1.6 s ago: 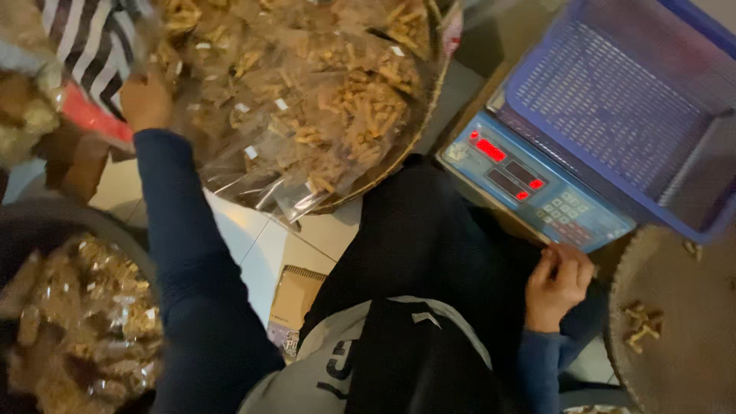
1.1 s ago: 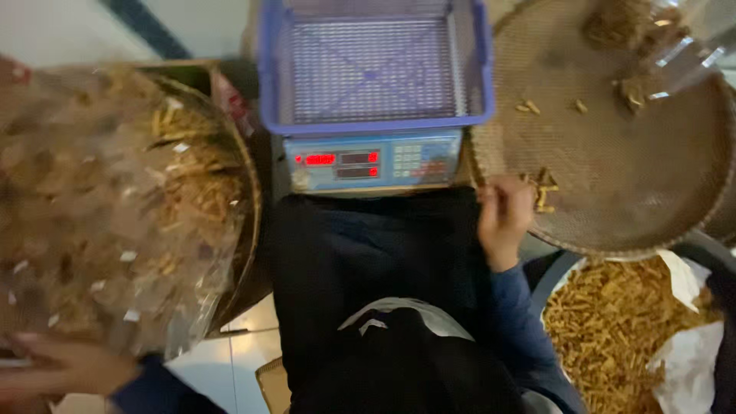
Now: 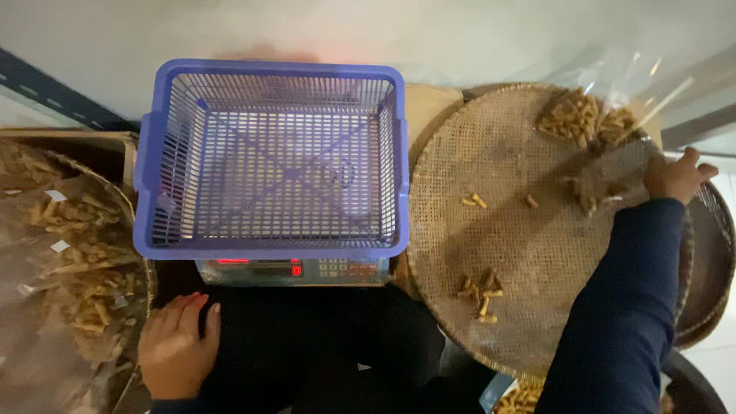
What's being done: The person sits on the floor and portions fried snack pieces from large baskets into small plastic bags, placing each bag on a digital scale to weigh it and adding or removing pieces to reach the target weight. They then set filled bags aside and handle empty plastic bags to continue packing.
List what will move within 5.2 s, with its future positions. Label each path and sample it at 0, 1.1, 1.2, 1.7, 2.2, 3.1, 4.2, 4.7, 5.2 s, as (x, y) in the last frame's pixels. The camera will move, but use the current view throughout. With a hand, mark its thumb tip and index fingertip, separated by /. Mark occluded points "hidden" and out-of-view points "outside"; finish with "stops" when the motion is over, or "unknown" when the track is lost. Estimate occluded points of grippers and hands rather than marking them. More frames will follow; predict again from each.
clear bag of fried snacks: (598, 190) (401, 186) (354, 185) (227, 254) (185, 260) (185, 260) hidden hidden outside
left hand: (213, 304)/(201, 299) (228, 301)/(217, 293) (229, 302)/(218, 294) (231, 306)/(221, 296) (232, 306)/(223, 296) (154, 247)/(144, 240) unknown

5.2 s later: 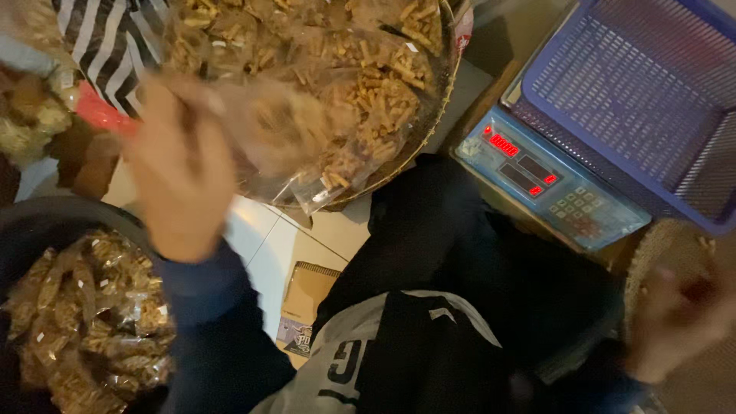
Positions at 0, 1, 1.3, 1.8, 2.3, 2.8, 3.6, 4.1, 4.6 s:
clear bag of fried snacks: (282, 121) (374, 238) (378, 245) (329, 260) (236, 192) (249, 178) hidden hidden hidden
clear bag of fried snacks: hidden (294, 156) (294, 156) (295, 147) (284, 128) (278, 141) hidden hidden hidden
left hand: (197, 127)/(204, 118) (361, 243)/(358, 234) (278, 206)/(245, 177) (268, 163)/(257, 164) (269, 109)/(266, 106) (261, 125)/(257, 112) (410, 221)/(413, 205) (446, 194)/(441, 183) (439, 190)/(433, 181)
right hand: (626, 262)/(665, 264) (392, 276)/(385, 266) (392, 283)/(383, 273) (355, 298)/(345, 289) (251, 236)/(247, 233) (253, 214)/(217, 204) (670, 311)/(686, 302) outside outside

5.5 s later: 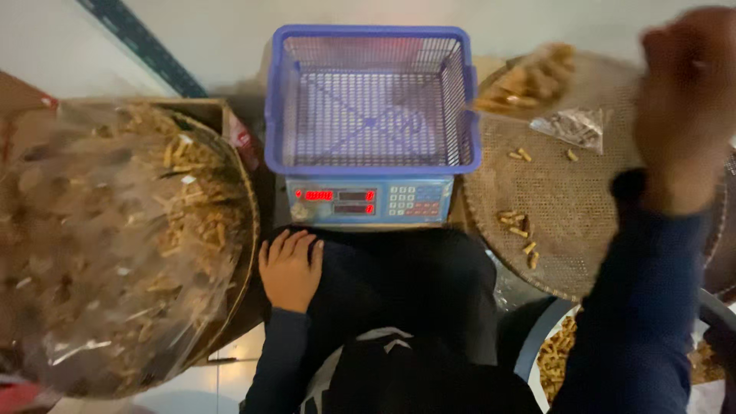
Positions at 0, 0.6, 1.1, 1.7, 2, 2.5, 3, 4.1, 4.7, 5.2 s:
clear bag of fried snacks: (529, 83) (397, 138) (396, 139) (396, 139) (400, 130) (305, 115) (27, 268) hidden hidden hidden
clear bag of fried snacks: (572, 127) (572, 127) (572, 127) (572, 127) (572, 127) (572, 127) (572, 127) (572, 127) (572, 126) (577, 142)
left hand: (318, 241)/(309, 237) (320, 243)/(312, 238) (320, 245)/(312, 241) (331, 226)/(323, 215) (408, 137)/(392, 110) (258, 123)/(258, 101) outside (233, 289)/(224, 284) (326, 254)/(322, 245) (326, 256)/(321, 248)
right hand: (647, 65)/(657, 50) (381, 178)/(385, 170) (533, 201)/(554, 194) (522, 235)/(535, 226) (527, 228)/(533, 225) (527, 222)/(533, 220) (519, 218)/(530, 219) (537, 221)/(549, 217) (528, 121)/(534, 117) (594, 136)/(599, 139)

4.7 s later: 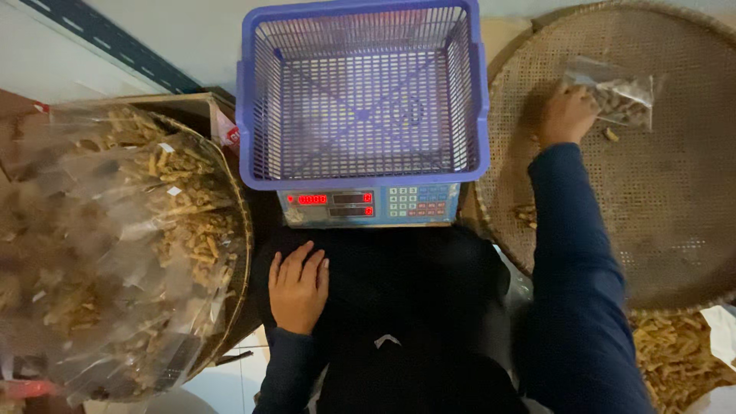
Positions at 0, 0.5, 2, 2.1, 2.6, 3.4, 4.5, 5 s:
clear bag of fried snacks: (615, 97) (622, 116) (352, 142) stops
right hand: (561, 88)/(568, 83) (644, 105)/(651, 108) (381, 159)/(369, 149) (377, 165)/(364, 153) (496, 167)/(502, 151) (517, 195)/(526, 177) (533, 185)/(547, 190) (351, 166)/(343, 153)

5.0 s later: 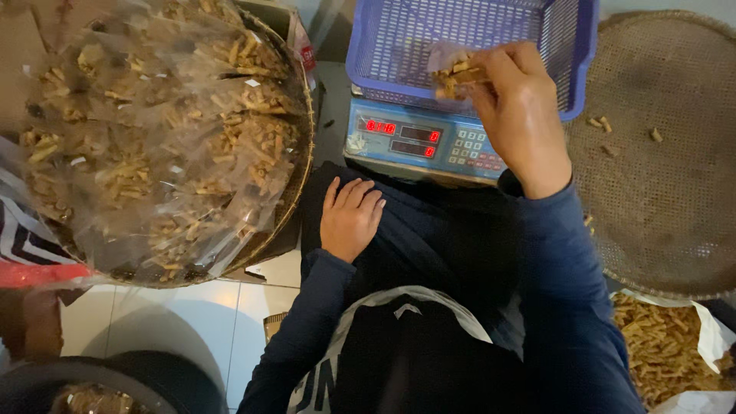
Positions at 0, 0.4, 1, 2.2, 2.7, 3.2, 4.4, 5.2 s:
clear bag of fried snacks: (453, 71) (453, 71) (453, 71) (250, 49) (102, 122) hidden hidden hidden
left hand: (381, 201)/(377, 193) (382, 202)/(378, 193) (383, 203)/(379, 194) (167, 46)/(167, 50) (36, 121)/(33, 113) (123, 167)/(84, 147) (321, 95)/(344, 85) (329, 103)/(351, 94)
right hand: (471, 79)/(474, 61) (543, 127)/(544, 123) (590, 213)/(590, 214) (503, 186)/(507, 182) (501, 186)/(504, 183) (494, 195)/(498, 187) (549, 82)/(515, 78) (552, 78)/(527, 72)

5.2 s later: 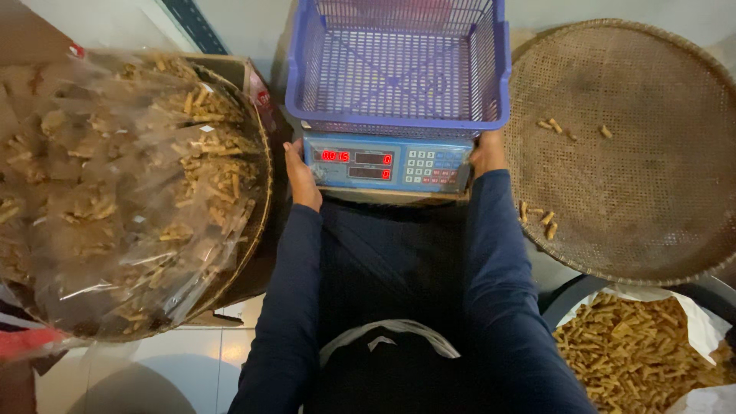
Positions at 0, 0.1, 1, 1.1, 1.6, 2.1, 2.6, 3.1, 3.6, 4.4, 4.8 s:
round woven bamboo tray: (623, 152) (623, 152) (623, 152) (623, 152) (623, 152) (611, 152) (634, 224) (724, 336) outside (696, 292) (613, 192)
left hand: (283, 140)/(306, 129) (283, 140)/(307, 128) (281, 141)/(301, 131) (281, 142)/(301, 131) (282, 142)/(303, 132) (316, 175)/(309, 162) (520, 243)/(498, 207) (642, 350)/(643, 289) (621, 401)/(652, 350) (588, 326)/(580, 268) (464, 258)/(456, 215)
right hand: (491, 92)/(469, 90) (490, 93)/(468, 92) (501, 166)/(505, 157) (518, 191)/(523, 181) (520, 228)/(542, 219) (622, 253)/(643, 257) (572, 314)/(574, 312) (581, 390)/(573, 366) (581, 388)/(579, 361) (590, 350)/(586, 332) (618, 284)/(631, 280)

